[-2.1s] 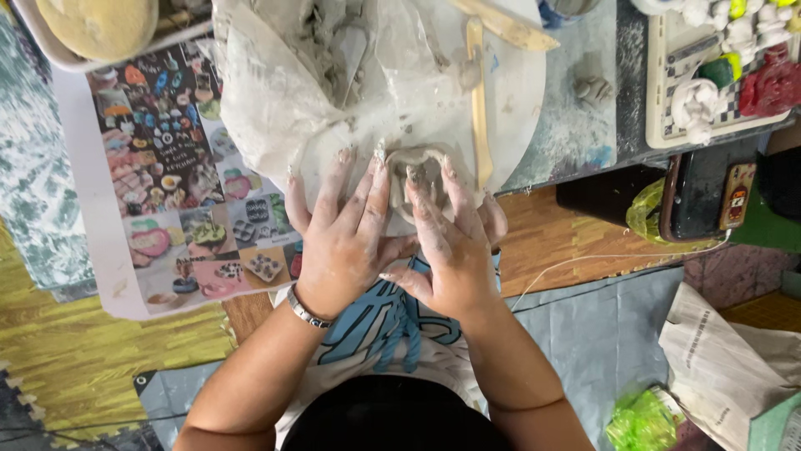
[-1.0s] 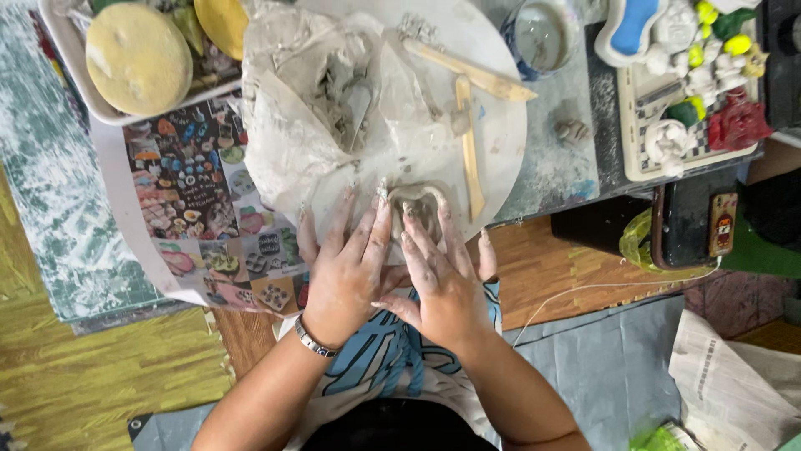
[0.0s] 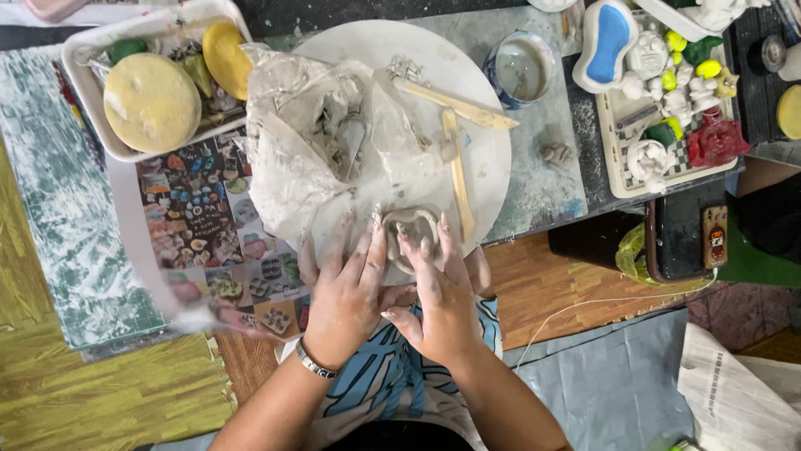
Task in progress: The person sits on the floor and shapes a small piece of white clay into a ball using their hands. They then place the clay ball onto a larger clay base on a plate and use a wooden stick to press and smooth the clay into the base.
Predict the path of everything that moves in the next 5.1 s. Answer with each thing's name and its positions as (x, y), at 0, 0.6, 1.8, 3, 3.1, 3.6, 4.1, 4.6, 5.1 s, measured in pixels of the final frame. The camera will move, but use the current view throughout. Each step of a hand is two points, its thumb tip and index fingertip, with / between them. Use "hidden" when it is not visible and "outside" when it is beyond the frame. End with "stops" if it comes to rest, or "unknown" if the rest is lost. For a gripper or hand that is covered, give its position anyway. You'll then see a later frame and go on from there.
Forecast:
wooden clay knife with a broad pointed blade: (456, 104) (456, 104) (456, 104) (456, 104) (456, 104) (456, 104) (494, 141) (522, 129) (479, 88)
left hand: (408, 288)/(380, 226) (413, 289)/(379, 224) (407, 286)/(380, 222) (409, 285)/(373, 219) (411, 291)/(372, 218) (385, 293)/(351, 203) (389, 290)/(358, 214) stops
right hand: (384, 312)/(419, 238) (390, 307)/(433, 233) (385, 312)/(429, 242) (468, 251)/(500, 208) (483, 214)/(518, 177) (503, 159)/(533, 128) (524, 169)/(529, 156) (517, 121)/(518, 112) (466, 110)/(473, 109)

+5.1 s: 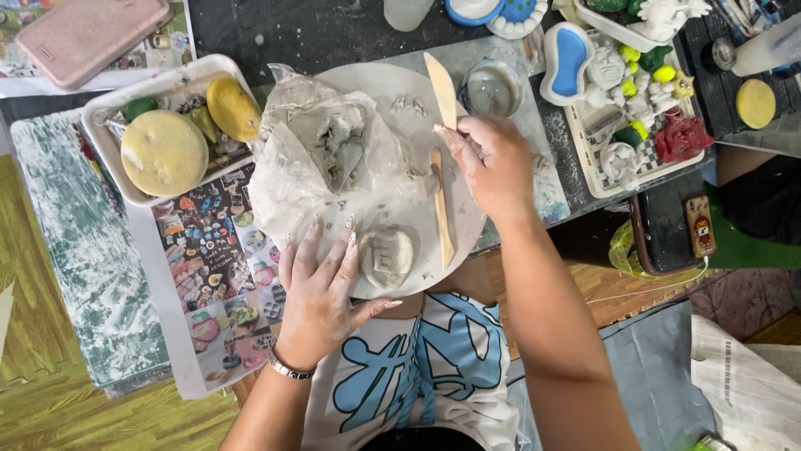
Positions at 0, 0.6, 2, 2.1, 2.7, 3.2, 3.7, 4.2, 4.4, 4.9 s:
wooden clay knife with a broad pointed blade: (451, 110) (490, 68) (433, 277) (429, 285) (422, 295) (420, 315) (419, 311) (437, 304) (435, 306) (444, 282)
left hand: (389, 305)/(356, 240) (392, 303)/(353, 233) stops
right hand: (445, 131)/(451, 129) (458, 94)/(456, 87) (456, 265)/(443, 259) (448, 275)/(436, 268) (436, 291)/(431, 278) (422, 305)/(424, 298) (419, 293)/(424, 293) (445, 289)/(442, 284) (449, 292)/(454, 282) (448, 272)/(457, 268)

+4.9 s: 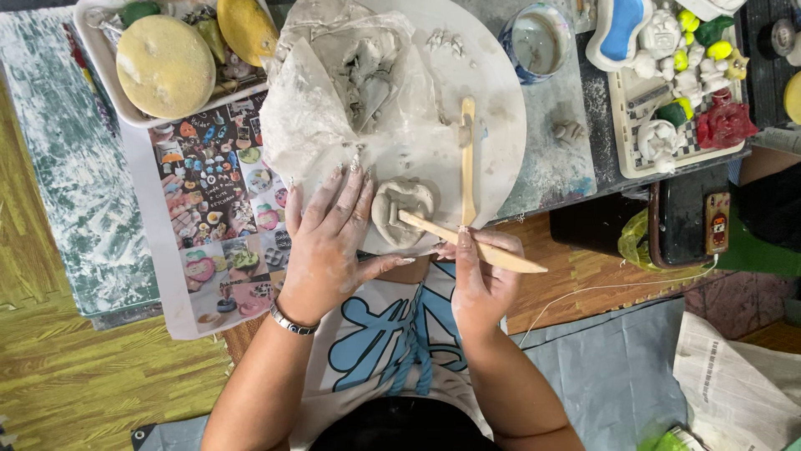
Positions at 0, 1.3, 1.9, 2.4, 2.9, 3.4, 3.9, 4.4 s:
wooden clay knife with a broad pointed blade: (472, 244) (480, 236) (498, 236) (496, 198) (480, 212) (484, 255) outside outside
round white plate: (394, 121) (394, 121) (394, 121) (393, 122) (400, 138) (411, 138) stops
left hand: (405, 261)/(368, 181) (405, 260)/(370, 181) (406, 261)/(372, 182) (406, 264)/(381, 189) (412, 258)/(373, 177) (415, 257)/(374, 177) (415, 253)/(375, 176) (408, 268)/(367, 199)
right hand: (465, 240)/(476, 236) (481, 229)/(487, 229) (495, 226)/(505, 225) (530, 203)/(506, 193) (501, 228)/(501, 210) (495, 260)/(503, 256) (624, 1)/outside outside

